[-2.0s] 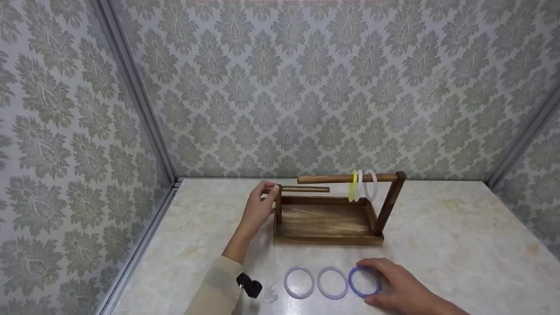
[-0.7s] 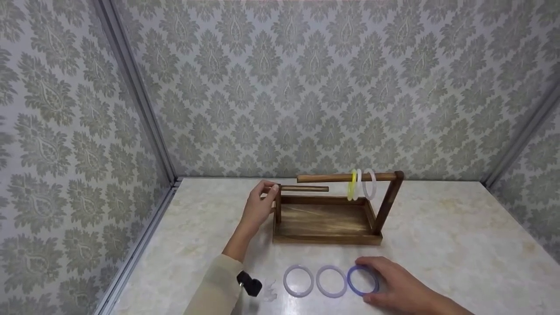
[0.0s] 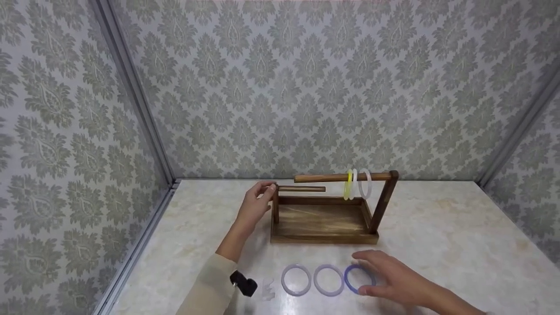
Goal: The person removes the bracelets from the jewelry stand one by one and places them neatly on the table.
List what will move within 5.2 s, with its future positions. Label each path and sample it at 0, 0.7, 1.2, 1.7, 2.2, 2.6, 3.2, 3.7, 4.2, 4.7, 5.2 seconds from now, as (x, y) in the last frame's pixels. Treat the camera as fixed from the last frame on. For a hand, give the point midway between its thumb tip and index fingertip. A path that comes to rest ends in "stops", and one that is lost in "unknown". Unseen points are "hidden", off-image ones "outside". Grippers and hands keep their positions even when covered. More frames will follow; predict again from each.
yellow bangle bracelet: (348, 185) (348, 185) (348, 185) (348, 185) (348, 185) (348, 184) (350, 184) (348, 183) (340, 183) (331, 184) (314, 184)
left hand: (271, 182) (270, 173) (313, 177) (340, 179) (346, 178) (348, 180) (348, 181) (347, 181) (339, 180) (330, 181) (314, 180)
right hand: (349, 270) (357, 249) (378, 217) (395, 188) (388, 175) (386, 171) stops

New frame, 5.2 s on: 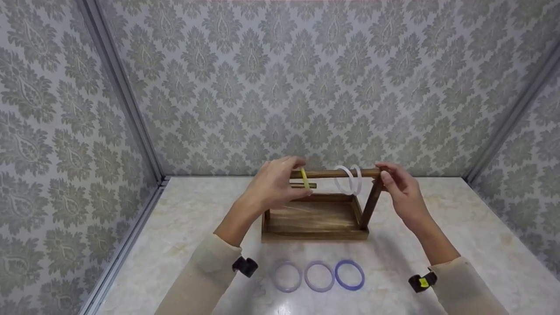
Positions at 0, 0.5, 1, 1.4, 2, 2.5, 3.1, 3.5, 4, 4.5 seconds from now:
yellow bangle bracelet: (305, 180) (288, 176) (274, 182) (266, 201) (262, 213) (268, 221) (279, 231) (284, 251) (290, 290) (292, 299)
left hand: (304, 176) (287, 173) (269, 179) (263, 196) (259, 208) (264, 217) (275, 227) (279, 245) (286, 282) (287, 291)
right hand: (374, 167) (374, 168) (373, 168) (374, 168) (375, 172) (369, 181) stops

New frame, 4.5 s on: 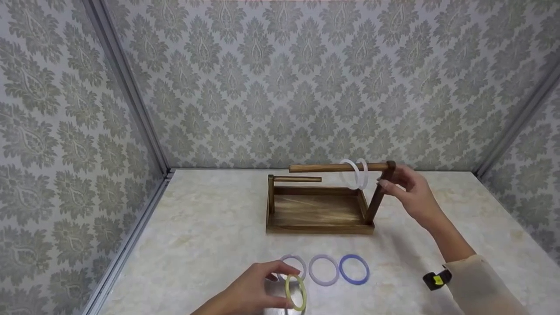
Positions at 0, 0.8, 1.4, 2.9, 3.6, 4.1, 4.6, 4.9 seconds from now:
yellow bangle bracelet: (296, 292) (293, 300) (288, 303) (296, 303) stops
left hand: (291, 285) (288, 295) (282, 299) (290, 303) (290, 293) (298, 262) (323, 207) (338, 185)

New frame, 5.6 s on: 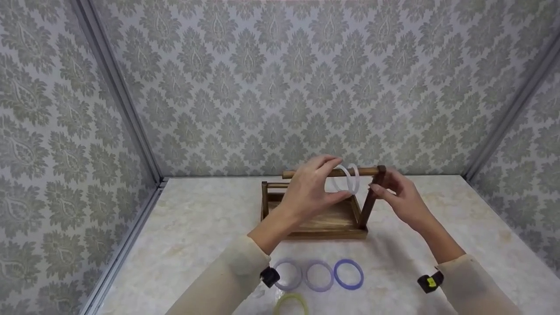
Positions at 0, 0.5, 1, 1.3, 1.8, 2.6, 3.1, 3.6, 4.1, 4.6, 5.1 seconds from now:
white bangle bracelet: (342, 179) (344, 180) (341, 180) (340, 180) (341, 179) (335, 179) (316, 176) (301, 178) (286, 179) (277, 181) (280, 193)
left hand: (341, 175) (346, 177) (347, 177) (346, 175) (342, 176) (337, 176) (319, 174) (301, 177) (286, 177) (276, 178) (278, 191)

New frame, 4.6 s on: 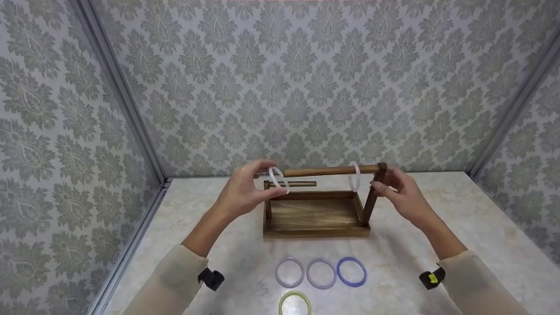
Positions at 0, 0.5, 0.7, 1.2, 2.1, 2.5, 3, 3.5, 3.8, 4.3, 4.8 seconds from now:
white bangle bracelet: (279, 180) (282, 192) (281, 202) (290, 231) (326, 300) (331, 303) (329, 304) stops
left hand: (277, 177) (279, 190) (279, 199) (288, 228) (322, 295) (328, 299) (328, 302) (327, 302) (325, 303) stops

